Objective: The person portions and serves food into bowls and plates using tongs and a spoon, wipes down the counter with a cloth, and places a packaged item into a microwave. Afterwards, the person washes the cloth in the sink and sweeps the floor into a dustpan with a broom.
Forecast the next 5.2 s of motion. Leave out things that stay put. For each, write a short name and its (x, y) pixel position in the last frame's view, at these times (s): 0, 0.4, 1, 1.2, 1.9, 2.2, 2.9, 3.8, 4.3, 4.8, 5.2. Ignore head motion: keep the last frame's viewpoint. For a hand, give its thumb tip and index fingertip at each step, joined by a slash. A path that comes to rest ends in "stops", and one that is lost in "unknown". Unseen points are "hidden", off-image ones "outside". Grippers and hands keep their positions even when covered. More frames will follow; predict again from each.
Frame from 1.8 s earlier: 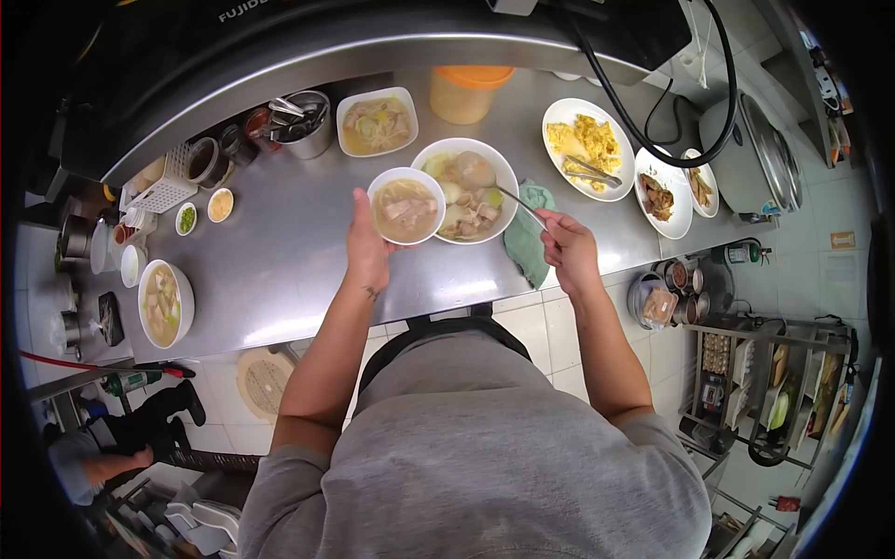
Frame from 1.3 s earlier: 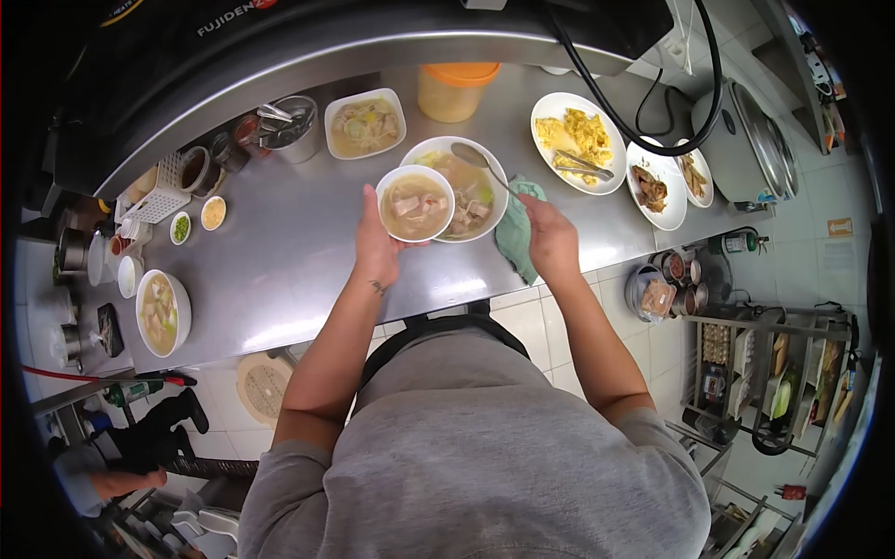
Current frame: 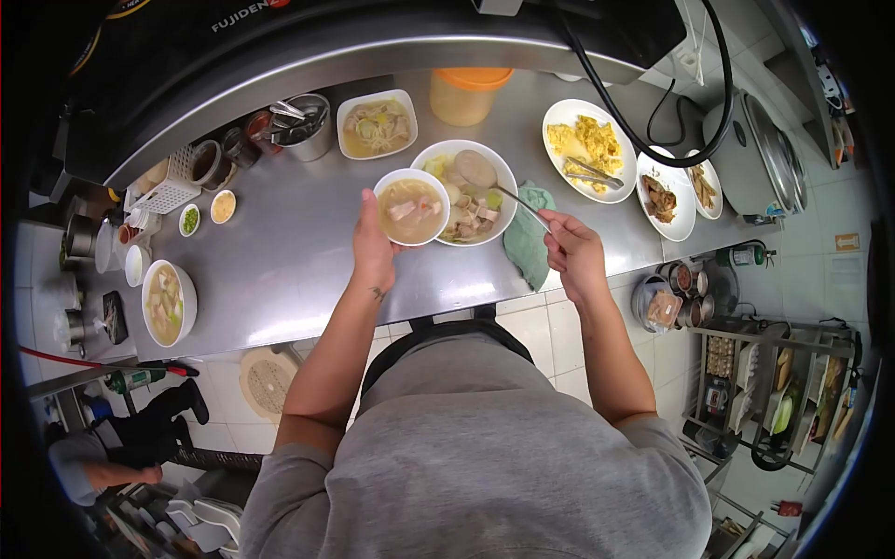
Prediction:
small white soup bowl: (411, 208) (422, 202) (417, 201) (426, 197) (323, 193) (312, 172) (322, 173) stops
metal serving spoon: (501, 189) (496, 169) (493, 188) (478, 186) (510, 217) stops
browned fried meat pieces: (659, 198) (659, 198) (659, 198) (659, 198) (659, 198) (659, 198) (659, 198) (659, 198) (654, 196) (665, 168) (694, 177)
left hand: (367, 192)/(402, 193) (379, 186)/(415, 188) (373, 186)/(405, 188) (379, 183)/(413, 184) (288, 194)/(309, 195) (283, 174)/(302, 175) (425, 226)/(403, 214) (630, 194)/(626, 169) (643, 189)/(639, 164) (630, 186)/(624, 160) (626, 188)/(619, 161)
right hand: (554, 224)/(541, 216) (543, 217)/(536, 201) (556, 225)/(540, 216) (545, 232)/(536, 214) (562, 211)/(571, 198) (559, 234)/(565, 221) (601, 237)/(601, 229) (641, 191)/(642, 182) (667, 190)/(668, 178) (687, 163)/(695, 157) (715, 158)/(726, 153)

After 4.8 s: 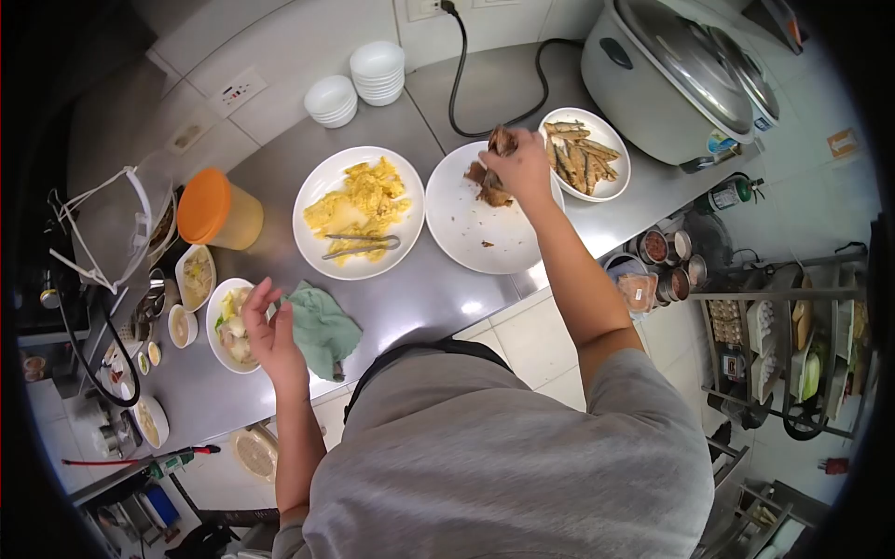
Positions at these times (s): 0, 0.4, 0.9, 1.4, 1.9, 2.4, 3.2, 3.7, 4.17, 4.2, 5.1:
browned fried meat pieces: (495, 165) (570, 146) (579, 145) stops
metal tongs: (362, 245) (362, 245) (352, 244) (356, 249) (357, 253) (443, 222) (500, 227) stops
square white dish: hidden hidden hidden hidden hidden hidden hidden hidden outside outside (744, 542)
left hand: (285, 308)/(267, 283) (283, 311)/(264, 287) (292, 308)/(273, 285) (269, 341)/(250, 321) (251, 320)/(240, 297) (206, 332)/(195, 311) (492, 387)/(505, 358) (701, 478)/(714, 467) (724, 493)/(734, 483) (723, 496)/(733, 487) (721, 509)/(718, 510)
right hand: (487, 157)/(510, 136) (564, 114)/(585, 94) (383, 246)/(382, 239) (388, 254)/(387, 244) (377, 276)/(375, 269) (437, 260)/(450, 254) (678, 459)/(686, 458) outside outside outside (719, 532)/(726, 531)

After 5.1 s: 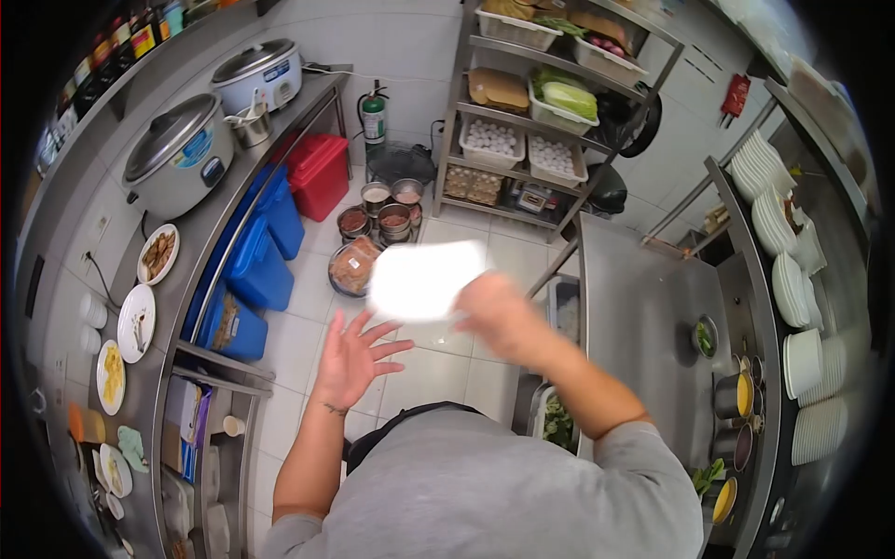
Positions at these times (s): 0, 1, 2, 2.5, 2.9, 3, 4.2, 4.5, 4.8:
metal tongs: (140, 330) (140, 330) (135, 337) (131, 328) (126, 336) (123, 353) (83, 387) (96, 386) (97, 375)
square white dish: (427, 281) (91, 416) (110, 414) (81, 375) stops
large round white plate: (110, 377) (110, 377) (110, 377) (110, 377) (105, 374) (101, 376) (91, 414) stops
scrambled eggs: (112, 375) (112, 375) (112, 375) (112, 375) (106, 368) (101, 370) (91, 407) stops
left hand: (343, 312)/(386, 315) (135, 456)/(133, 448) (143, 437)/(139, 432) (121, 421)/(115, 425) (107, 402)/(109, 400) (105, 402)/(106, 398) (103, 439)/(100, 438) stops
right hand: (463, 327)/(460, 312) (132, 347)/(132, 337) (135, 343)/(131, 331) (131, 334)/(127, 322) (127, 344)/(124, 332) (123, 359)/(121, 347) (87, 387)/(84, 379) (103, 386)/(99, 378) (102, 378)/(97, 369)

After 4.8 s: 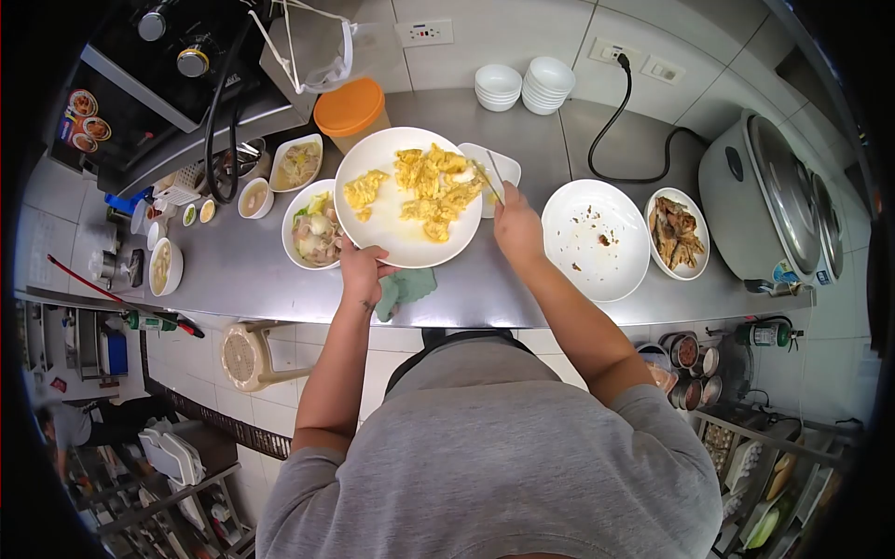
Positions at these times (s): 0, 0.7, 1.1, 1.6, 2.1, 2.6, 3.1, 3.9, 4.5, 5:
metal tongs: (489, 176) (475, 171) (450, 164) (481, 174) (483, 181) (441, 208) (488, 151) (459, 216) (454, 168) (423, 199)
large round white plate: (408, 197) (411, 197) (416, 198) (411, 198) (406, 195) (412, 193) (399, 195) (412, 190) (412, 212) (429, 221)
scrambled eggs: (431, 186) (448, 186) (445, 203) (448, 206) (442, 204) (448, 195) (471, 172) (473, 164) stops
left hand: (382, 251)/(367, 225) (386, 252)/(372, 225) (386, 255)/(372, 226) (382, 254)/(368, 224) (382, 251)/(367, 225) (387, 248)/(376, 225) (379, 251)/(367, 226) (390, 247)/(380, 223) (387, 268)/(378, 242) (398, 272)/(392, 249)
right hand: (498, 204)/(506, 182) (488, 202)/(493, 182) (470, 200)/(470, 178) (494, 207)/(499, 186) (497, 213)/(504, 191) (466, 231)/(471, 221) (507, 171)/(511, 160) (479, 229)/(489, 226) (482, 188)/(483, 172) (448, 203)/(446, 194)

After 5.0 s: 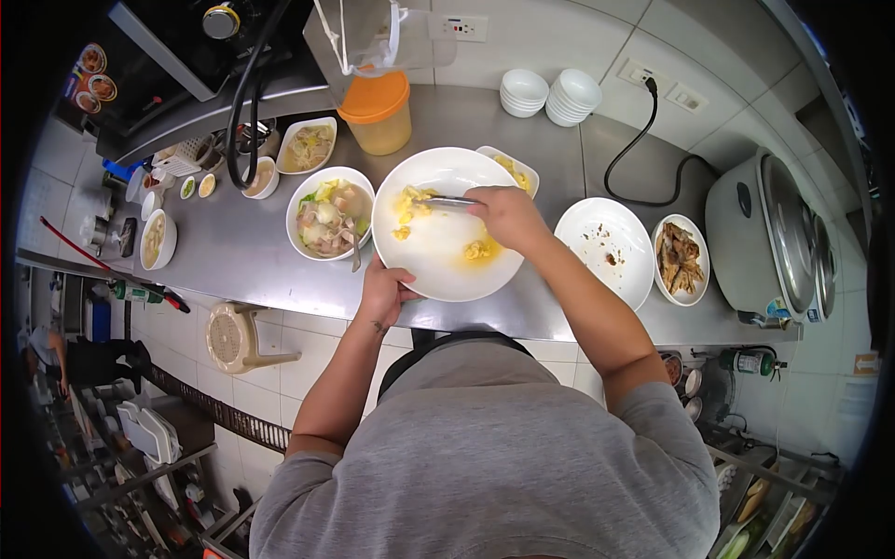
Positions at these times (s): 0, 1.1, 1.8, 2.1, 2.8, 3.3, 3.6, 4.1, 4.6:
metal tongs: (447, 203) (502, 204) (527, 181) (486, 211) (522, 188) (494, 182) (468, 201) (507, 179) (499, 188)
right hand: (471, 208)/(469, 199) (524, 232)/(520, 211) (535, 205)/(540, 185) (509, 230)/(506, 209) (520, 204)/(525, 183) (511, 202)/(518, 196) (488, 223)/(494, 205) (516, 204)/(524, 197) (517, 208)/(520, 198)

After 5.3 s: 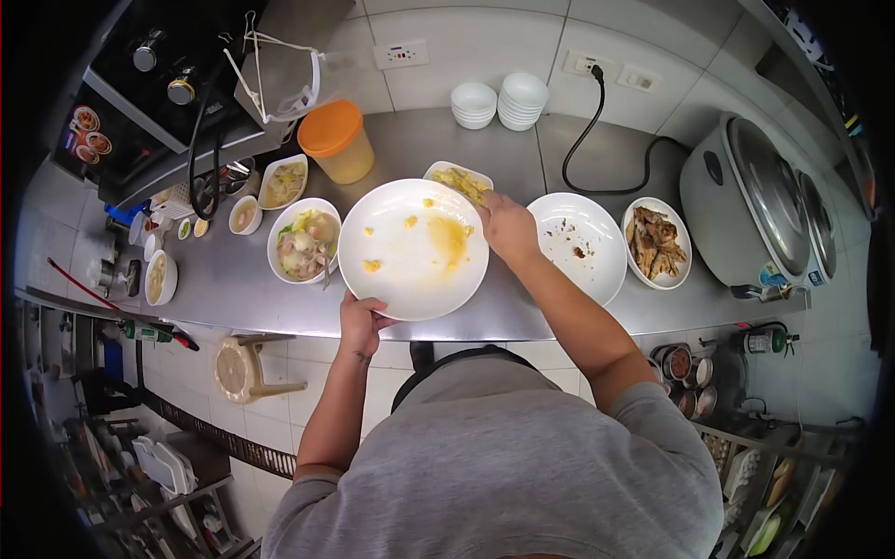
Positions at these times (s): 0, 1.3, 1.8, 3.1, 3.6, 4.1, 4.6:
metal tongs: (473, 193) (561, 254) (582, 263) hidden hidden hidden hidden
large round white plate: (413, 249) (576, 245) (576, 245) (576, 245) (576, 245) (576, 245) hidden
green cloth: hidden (372, 269) (534, 346) (760, 349) (786, 347) (796, 321) (794, 311)
left hand: (381, 302)/(373, 279) (389, 287)/(377, 266) (543, 304)/(527, 317) (767, 348)/(763, 339) (787, 341)/(790, 339) (796, 320)/(799, 317) (792, 316)/(796, 308)
right hand: (482, 211)/(491, 202) (577, 266)/(585, 251) (534, 344)/(545, 342) (740, 446)/(737, 447) (760, 427)/(757, 430) (791, 385)/(791, 383) (816, 264)/(820, 262)

